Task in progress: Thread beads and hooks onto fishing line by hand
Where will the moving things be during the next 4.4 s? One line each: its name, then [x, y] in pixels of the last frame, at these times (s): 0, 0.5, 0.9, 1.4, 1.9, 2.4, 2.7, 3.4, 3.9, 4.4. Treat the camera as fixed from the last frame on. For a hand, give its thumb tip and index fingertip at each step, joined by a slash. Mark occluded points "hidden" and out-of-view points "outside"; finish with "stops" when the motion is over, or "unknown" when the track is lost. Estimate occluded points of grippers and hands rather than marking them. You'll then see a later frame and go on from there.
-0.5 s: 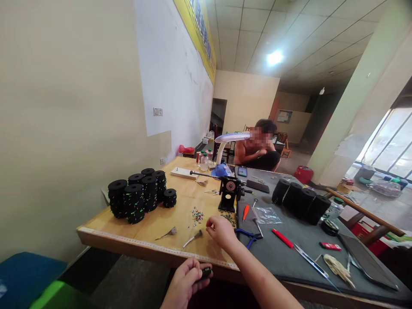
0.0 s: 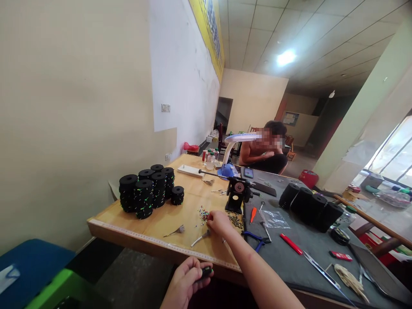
black foam spool: [206, 272] [208, 266] [220, 270] [216, 275] [214, 276] [216, 277] [220, 274] [222, 272] stops
left hand: [203, 267]/[198, 274] [207, 266]/[201, 273] [218, 271]/[210, 273] [218, 271]/[211, 273] [218, 271]/[212, 274] [220, 273]/[215, 276] [222, 273]/[217, 276] [221, 275]/[215, 278] [221, 271]/[214, 278] [223, 272]/[216, 278]
right hand: [211, 223]/[208, 222] [217, 242]/[218, 247] [223, 263]/[224, 271] [224, 266]/[224, 273] [223, 268]/[224, 277] [222, 271]/[225, 275] [227, 266]/[225, 266] [228, 263]/[225, 266] [228, 264]/[226, 271] [228, 263]/[229, 270]

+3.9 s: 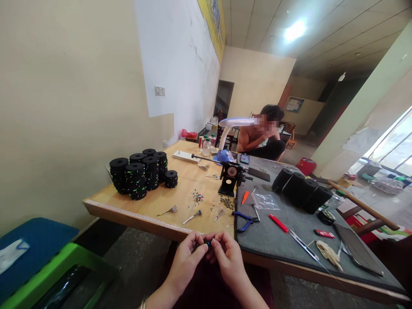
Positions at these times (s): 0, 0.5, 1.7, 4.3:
black foam spool: [205, 245] [207, 246] [209, 243] [171, 174]
left hand: [207, 245]/[201, 250] [209, 246]/[202, 250] [210, 244]/[207, 248] [200, 202]/[201, 198]
right hand: [213, 239]/[213, 245] [213, 238]/[215, 244] [215, 246]/[212, 253] [308, 191]/[312, 188]

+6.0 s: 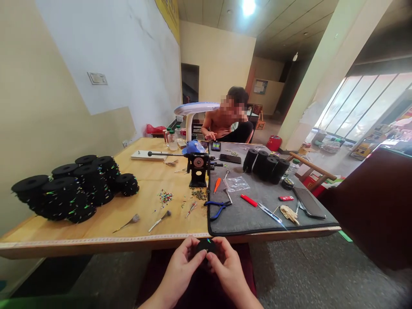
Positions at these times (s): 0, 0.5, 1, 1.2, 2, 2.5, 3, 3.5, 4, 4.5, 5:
black foam spool: [206, 249] [219, 250] [254, 215] stops
wire threader with orange beads: [192, 208] [192, 208] [192, 208] [192, 208] [192, 208] [192, 208] [192, 208] [192, 208] [194, 205] [188, 238] [194, 257]
left hand: [206, 248]/[203, 248] [180, 243]/[185, 242] [160, 255]/[166, 249] [175, 256]/[181, 256] [196, 271]/[202, 270] [196, 280]/[202, 265] [201, 247]/[200, 255] [187, 234]/[187, 238] [193, 207]/[193, 201] [192, 238]/[192, 239] [198, 258]/[192, 266]
right hand: [209, 253]/[210, 248] [219, 248]/[222, 246] [254, 213]/[254, 210] [254, 214]/[254, 210] [206, 233]/[203, 238] [208, 232]/[206, 240] [195, 255]/[196, 266] [195, 256]/[200, 263] [206, 252]/[209, 259] [205, 249]/[208, 255] [196, 252]/[201, 258]

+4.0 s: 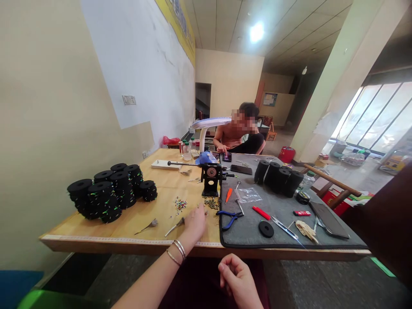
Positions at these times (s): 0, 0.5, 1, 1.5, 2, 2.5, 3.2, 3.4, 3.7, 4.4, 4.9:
wire threader with orange beads: [206, 214] [201, 245] [207, 265] [206, 265] [207, 270] [205, 268] [203, 266] [204, 265] [204, 265] [204, 268] [205, 269]
left hand: [205, 215]/[205, 209] [205, 246]/[205, 247] [211, 266]/[205, 274] stops
right hand: [220, 261]/[222, 270] [219, 257]/[221, 265] [209, 260]/[213, 268] [209, 261]/[213, 270] [210, 263]/[215, 274] [208, 267]/[212, 280] [210, 265]/[214, 276] [210, 265]/[214, 276] [212, 262]/[216, 273] stops

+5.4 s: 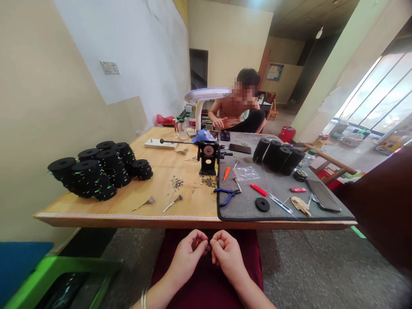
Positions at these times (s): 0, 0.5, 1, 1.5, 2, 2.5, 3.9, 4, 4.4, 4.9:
wire threader with orange beads: [199, 243] [204, 242] [207, 240] [205, 238] stops

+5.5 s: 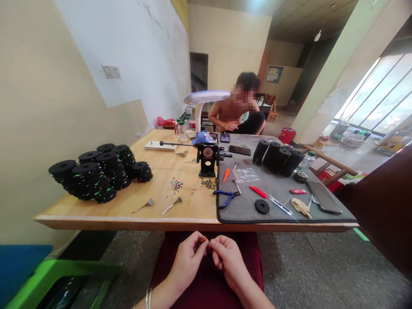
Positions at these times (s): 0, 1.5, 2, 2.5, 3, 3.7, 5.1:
wire threader with orange beads: [204, 240] [207, 246] [205, 245] [197, 235] [186, 225] [199, 235] [194, 191]
left hand: [209, 241]/[208, 247] [213, 250]/[209, 246] [212, 246]/[210, 253] [203, 234]/[203, 238] [191, 226]/[193, 226] [208, 234]/[203, 242] [194, 204]/[199, 198]
right hand: [211, 238]/[213, 249] [217, 235]/[219, 242] [212, 238]/[214, 245] [213, 254]/[215, 255] [218, 249]/[219, 250] [213, 243]/[213, 247] [213, 233]/[216, 239]

